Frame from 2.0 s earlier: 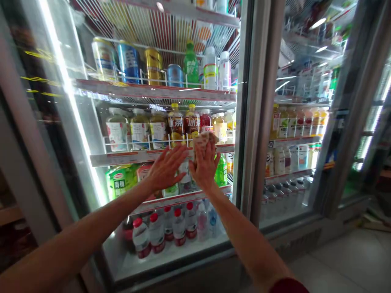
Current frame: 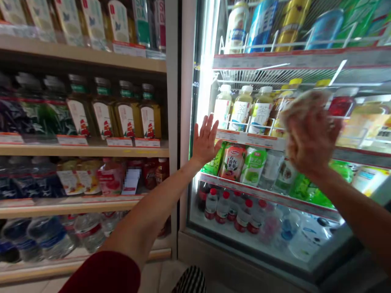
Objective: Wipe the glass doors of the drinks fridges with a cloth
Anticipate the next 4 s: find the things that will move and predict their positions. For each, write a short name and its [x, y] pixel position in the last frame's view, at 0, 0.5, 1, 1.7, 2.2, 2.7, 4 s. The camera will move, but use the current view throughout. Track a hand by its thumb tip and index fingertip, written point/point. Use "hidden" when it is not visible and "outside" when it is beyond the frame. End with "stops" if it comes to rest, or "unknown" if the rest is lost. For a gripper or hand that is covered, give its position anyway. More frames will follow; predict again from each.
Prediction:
beige patterned cleaning cloth: [307, 112] [256, 105] [221, 73] [277, 12] outside [365, 6] [257, 80]
left hand: [222, 140]/[218, 119] [219, 141]/[220, 123] [199, 140]/[197, 122] [208, 109]/[206, 83] [240, 89]/[231, 66] [241, 92]/[234, 67] [268, 82]/[258, 57]
right hand: [321, 120]/[311, 112] [253, 127]/[246, 110] [220, 108]/[210, 90] [255, 63]/[257, 32] outside [340, 44]/outside [350, 97]/[365, 67]

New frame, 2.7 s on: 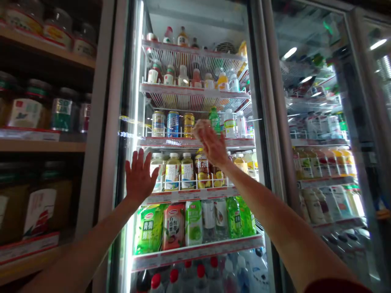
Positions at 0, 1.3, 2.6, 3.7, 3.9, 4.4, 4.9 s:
beige patterned cleaning cloth: [203, 132] [168, 159] [141, 165] [172, 203] [147, 189] [163, 206] [171, 208]
left hand: [158, 168]/[150, 152] [175, 160]/[166, 146] [150, 177]/[145, 162] [163, 214]/[172, 200] [154, 208]/[158, 193] [159, 218]/[167, 204] [166, 219]/[177, 206]
right hand: [202, 143]/[198, 129] [217, 164]/[216, 151] [221, 176]/[221, 162] [222, 192]/[220, 177] [222, 194]/[221, 178] [222, 195]/[221, 180] [222, 197]/[219, 183]

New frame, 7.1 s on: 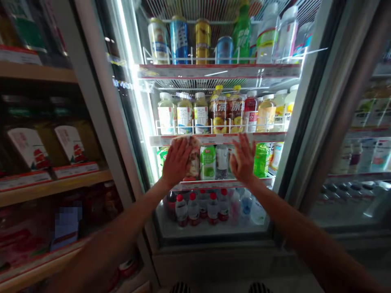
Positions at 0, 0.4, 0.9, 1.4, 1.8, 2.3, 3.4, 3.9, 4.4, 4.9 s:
beige patterned cleaning cloth: [189, 153] [189, 149] [242, 150] [241, 158] [261, 168] [232, 177] [171, 175] [180, 186] [211, 206] [241, 174]
left hand: [191, 162]/[194, 149] [178, 170]/[175, 156] [176, 170]/[171, 155] [177, 170]/[172, 155] [178, 169]/[171, 155] [180, 176]/[174, 159] [152, 221]/[151, 206] [157, 220]/[156, 205] [192, 212]/[195, 196] [202, 208]/[205, 193]
right hand: [231, 156]/[229, 141] [182, 165]/[181, 150] [234, 165]/[237, 151] [234, 170]/[237, 157] [250, 177]/[257, 165] [232, 188]/[229, 176] [177, 196]/[164, 189] [186, 201]/[176, 194] [218, 209]/[207, 203] [240, 191]/[236, 179]

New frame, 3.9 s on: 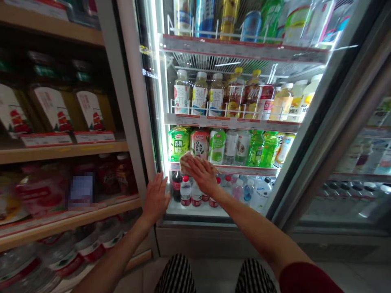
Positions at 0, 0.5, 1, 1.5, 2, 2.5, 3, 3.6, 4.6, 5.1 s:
beige patterned cleaning cloth: [191, 163] [219, 184] [251, 157] [281, 161] [292, 165] [268, 166] [241, 156] [235, 144] [183, 143] [214, 154]
left hand: [167, 191]/[167, 177] [200, 187]/[205, 173] [210, 185]/[214, 171] [219, 184]/[224, 170] [217, 181]/[223, 166] [213, 178]/[221, 165] [202, 169]/[205, 153] [191, 173]/[194, 158] [160, 178]/[157, 161] [186, 169]/[187, 153]
right hand: [195, 177]/[186, 170] [225, 188]/[215, 181] [248, 173]/[245, 162] [268, 173]/[274, 161] [278, 174]/[288, 163] [263, 172]/[265, 159] [246, 162]/[241, 151] [230, 159]/[226, 146] [186, 162]/[175, 153] [218, 164]/[210, 156]

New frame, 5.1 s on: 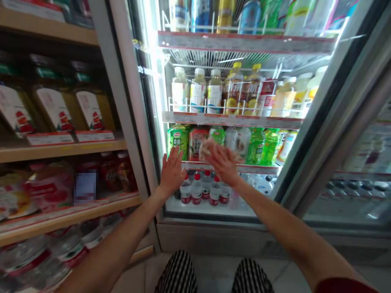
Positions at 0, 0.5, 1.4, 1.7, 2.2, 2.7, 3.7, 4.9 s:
beige patterned cleaning cloth: [211, 152] [227, 163] [302, 130] [270, 138] [218, 132] [174, 108] [163, 87] [169, 58]
left hand: [183, 167]/[183, 151] [202, 164]/[205, 148] [199, 158]/[202, 142] [196, 157]/[198, 142] [226, 143]/[226, 124] [185, 111]/[170, 93] [180, 95]/[166, 72] [189, 84]/[182, 47]
right hand: [215, 162]/[207, 154] [235, 166]/[224, 159] [274, 147]/[287, 133] [261, 148]/[262, 135] [218, 153]/[215, 139] [259, 126]/[266, 110] [260, 127]/[264, 112] [263, 127]/[264, 113]

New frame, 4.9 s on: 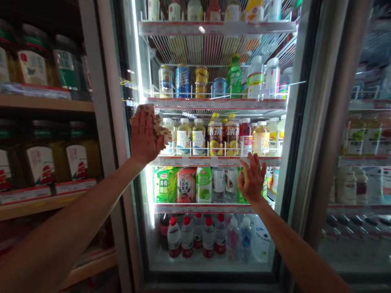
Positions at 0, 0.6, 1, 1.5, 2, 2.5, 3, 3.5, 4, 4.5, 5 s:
beige patterned cleaning cloth: [151, 125] [189, 148] [190, 152] [204, 156] [214, 148] [223, 162] [244, 171] [258, 172] [208, 164] [170, 201] [160, 205]
left hand: [170, 139]/[161, 117] [187, 159]/[194, 145] [186, 162]/[194, 150] [206, 172]/[213, 157] [164, 167]/[153, 149] [170, 176]/[162, 160] [172, 181]/[163, 165] [172, 181]/[164, 164] [171, 181]/[164, 165] [150, 202]/[148, 186] [138, 227]/[137, 210]
right hand: [242, 172]/[240, 160] [241, 172]/[239, 160] [241, 172]/[239, 160] [231, 171]/[229, 157] [210, 157]/[207, 142] [219, 171]/[216, 157] [232, 180]/[236, 164] [248, 174]/[265, 160] [205, 180]/[202, 164] [175, 205]/[159, 197] [163, 218]/[149, 211]

